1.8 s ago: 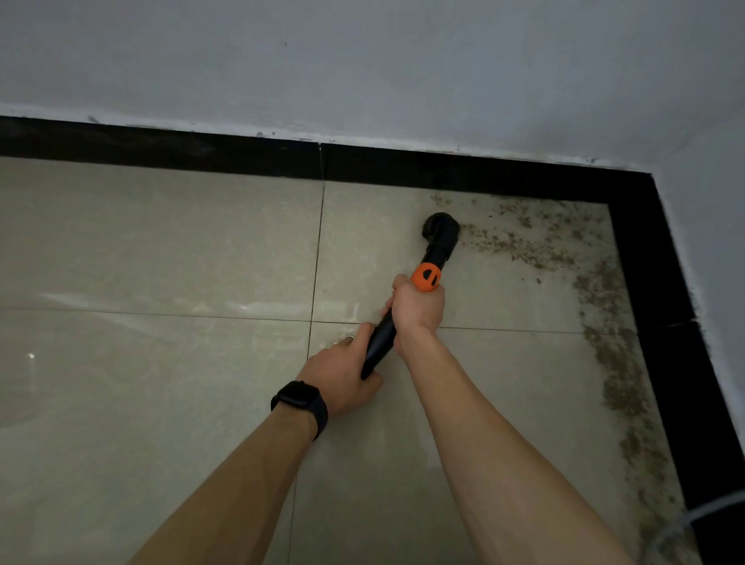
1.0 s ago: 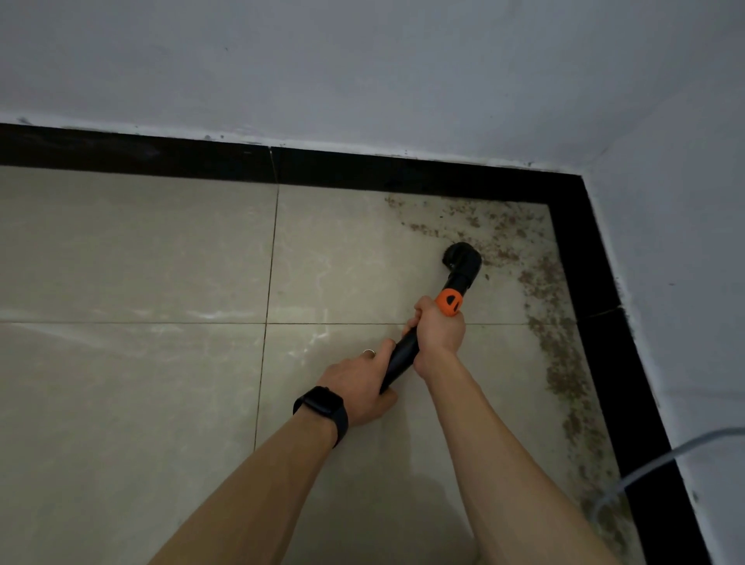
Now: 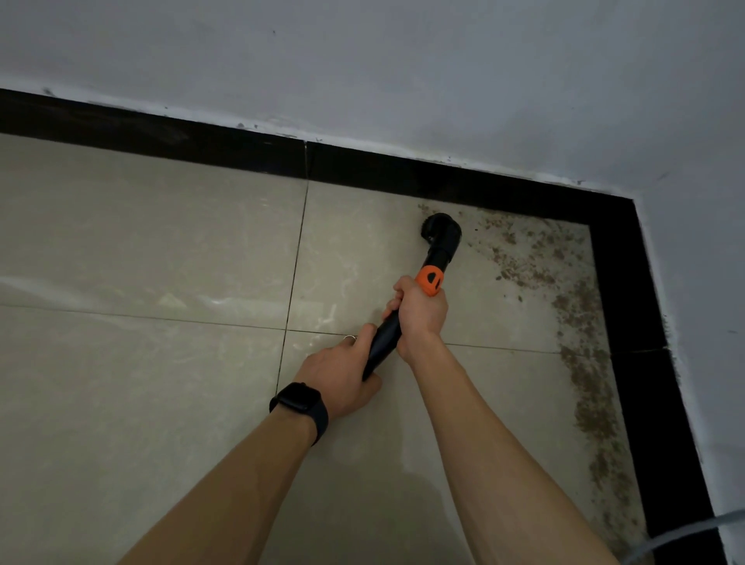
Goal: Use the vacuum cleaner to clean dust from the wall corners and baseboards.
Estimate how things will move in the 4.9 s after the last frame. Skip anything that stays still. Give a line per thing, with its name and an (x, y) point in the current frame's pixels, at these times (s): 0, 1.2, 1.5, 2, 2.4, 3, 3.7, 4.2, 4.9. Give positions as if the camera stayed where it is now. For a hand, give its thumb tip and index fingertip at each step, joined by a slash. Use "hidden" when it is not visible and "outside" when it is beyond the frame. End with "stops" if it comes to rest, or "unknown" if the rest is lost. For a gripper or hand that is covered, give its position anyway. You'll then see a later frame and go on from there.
black vacuum hose with orange collar and round nozzle: (430, 280) (390, 247) (444, 257) (448, 290) (505, 333) (513, 331) (479, 295) (476, 267) (411, 254)
left hand: (373, 370)/(370, 338) (374, 354)/(362, 330) (412, 356)/(404, 329) (386, 385)/(382, 355) (432, 420)/(431, 384) (441, 414)/(438, 380) (425, 384)/(418, 354) (427, 354)/(420, 325) (376, 353)/(367, 323)
right hand: (394, 291)/(405, 290) (367, 249)/(383, 255) (419, 260)/(431, 263) (424, 277)/(432, 293) (477, 316)/(482, 333) (474, 327)/(483, 328) (442, 300)/(451, 303) (443, 277)/(451, 277) (383, 258)/(396, 259)

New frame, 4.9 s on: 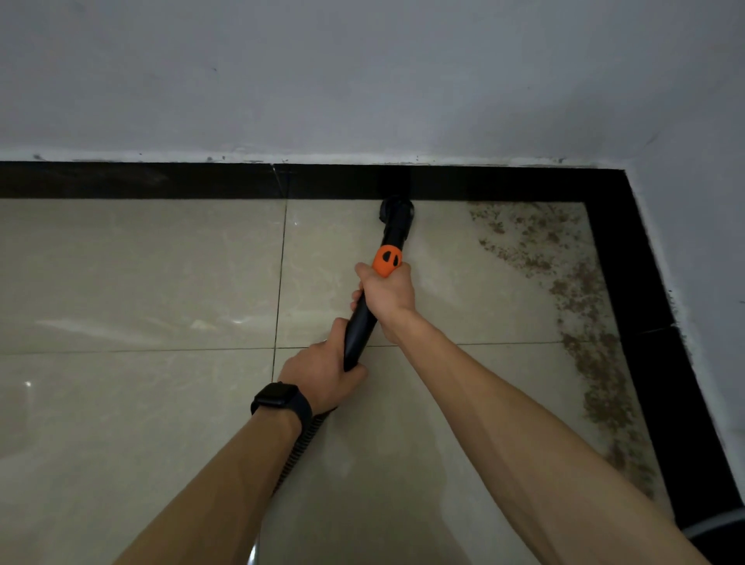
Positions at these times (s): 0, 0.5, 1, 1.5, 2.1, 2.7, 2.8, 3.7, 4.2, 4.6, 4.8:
black vacuum hose with orange collar and round nozzle: (387, 260) (465, 313) (491, 312) (487, 286) (483, 263) (414, 255) (412, 259) (521, 340) (528, 310) (510, 288) (506, 278)
left hand: (361, 363)/(349, 334) (413, 410)/(405, 377) (436, 404)/(427, 372) (441, 378)/(431, 349) (438, 353)/(428, 324) (377, 353)/(367, 327) (374, 357)/(364, 332) (449, 423)/(446, 388) (468, 398)/(462, 368) (460, 379)/(452, 351) (457, 369)/(449, 341)
right hand: (359, 267)/(376, 266) (435, 313)/(449, 318) (454, 321)/(463, 319) (453, 300)/(460, 300) (448, 275)/(455, 273) (385, 269)/(396, 265) (384, 270)/(400, 266) (483, 341)/(496, 340) (489, 315)/(499, 310) (474, 297)/(485, 291) (471, 288)/(481, 285)

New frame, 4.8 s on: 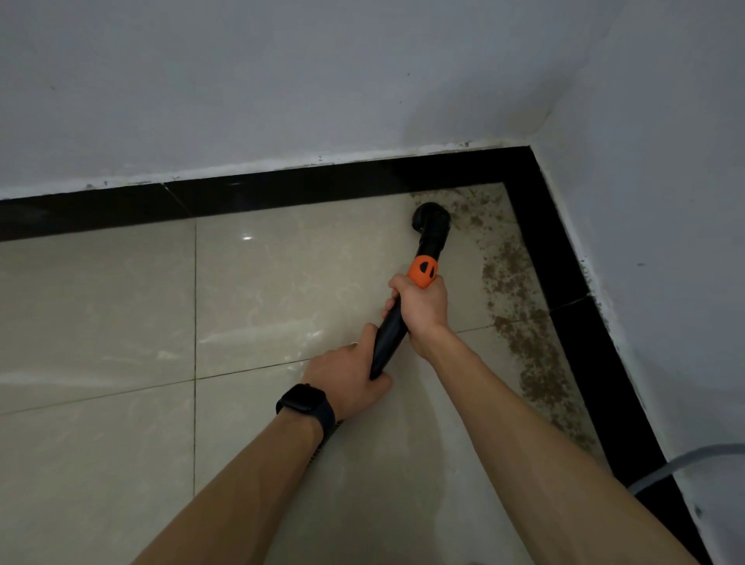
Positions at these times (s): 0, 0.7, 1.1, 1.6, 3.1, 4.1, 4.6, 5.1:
black vacuum hose with orange collar and round nozzle: (423, 270) (420, 249) (409, 245) (402, 227) (459, 201) (458, 205) (469, 213) (446, 210)
left hand: (385, 371)/(374, 344) (372, 338)/(365, 305) (353, 321)/(348, 293) (327, 289)/(330, 256) (386, 254)/(387, 229) (400, 276)/(393, 264) (400, 275)/(395, 257) (378, 275)/(372, 257)
right hand: (391, 285)/(402, 280) (387, 263)/(392, 264) (383, 243)/(397, 249) (383, 211)/(389, 235) (442, 189)/(447, 219) (436, 204)/(464, 221) (441, 212)/(460, 231) (416, 207)/(436, 225)

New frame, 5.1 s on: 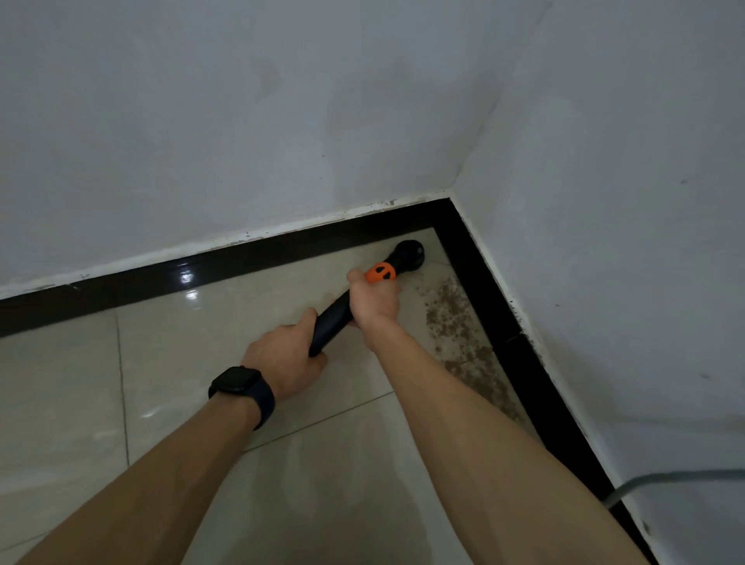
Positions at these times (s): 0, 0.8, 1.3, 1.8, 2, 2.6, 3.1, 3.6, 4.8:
black vacuum hose with orange collar and round nozzle: (381, 273) (360, 297) (392, 289) (377, 306) (370, 314) (402, 299) (402, 284) (400, 266) (412, 295)
left hand: (322, 348)/(313, 330) (311, 393)/(301, 379) (346, 380)/(337, 367) (318, 391)/(308, 379) (307, 398)/(297, 387) (350, 386)/(340, 372) (354, 367)/(345, 355) (353, 340)/(342, 326) (361, 382)/(350, 370)
right hand: (351, 273)/(374, 284) (333, 301)/(362, 306) (368, 292)/(397, 298) (352, 305)/(377, 314) (343, 312)/(370, 322) (380, 300)/(405, 309) (378, 286)/(406, 292) (375, 268)/(395, 274) (387, 295)/(418, 304)

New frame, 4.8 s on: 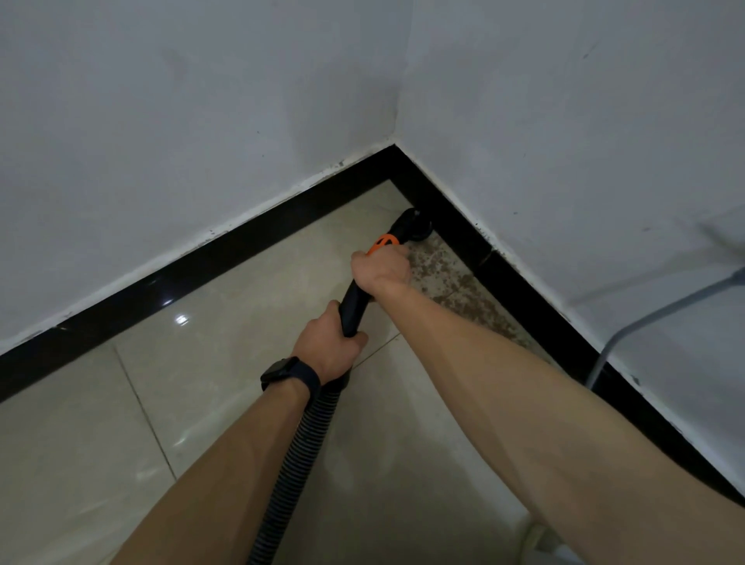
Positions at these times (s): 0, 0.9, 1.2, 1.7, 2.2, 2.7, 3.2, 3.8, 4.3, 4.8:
black vacuum hose with orange collar and round nozzle: (384, 243) (381, 257) (356, 274) (355, 309) (373, 281) (392, 268) (351, 302) (340, 322) (364, 298) (382, 286)
left hand: (360, 335)/(347, 327) (344, 345)/(331, 332) (316, 368)/(304, 358) (319, 409)/(304, 400) (348, 375)/(335, 368) (364, 358)/(351, 349) (306, 394)/(294, 385) (294, 417)/(282, 405) (322, 388)/(312, 379) (344, 372)/(335, 363)
right hand: (361, 250)/(394, 251) (356, 258)/(385, 265) (330, 278)/(361, 283) (329, 315)/(356, 314) (350, 287)/(381, 286) (369, 273)/(398, 275) (325, 305)/(351, 308) (315, 323)/(342, 327) (340, 301)/(368, 306) (360, 289)/(386, 293)

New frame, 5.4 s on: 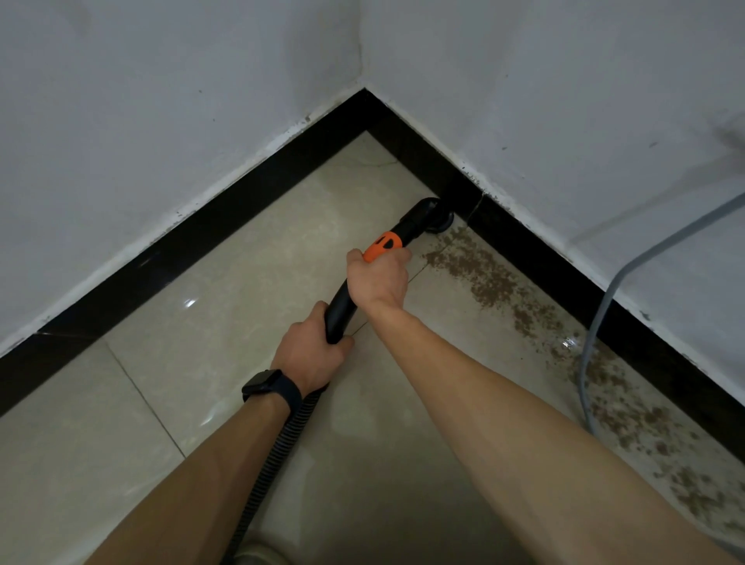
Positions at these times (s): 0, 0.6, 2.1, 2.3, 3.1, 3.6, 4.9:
black vacuum hose with orange collar and round nozzle: (383, 245) (344, 302) (372, 274) (376, 269) (397, 254) (333, 319) (357, 298)
left hand: (345, 336)/(334, 327) (302, 397)/(289, 389) (332, 363)/(322, 355) (337, 359)/(325, 351) (355, 339)/(341, 329) (284, 412)/(268, 402) (313, 393)/(301, 387)
right hand: (359, 250)/(386, 253) (316, 304)/(346, 306) (345, 282)/(376, 280) (350, 277)/(380, 276) (370, 258)/(398, 260) (303, 320)/(334, 322) (327, 300)/(359, 303)

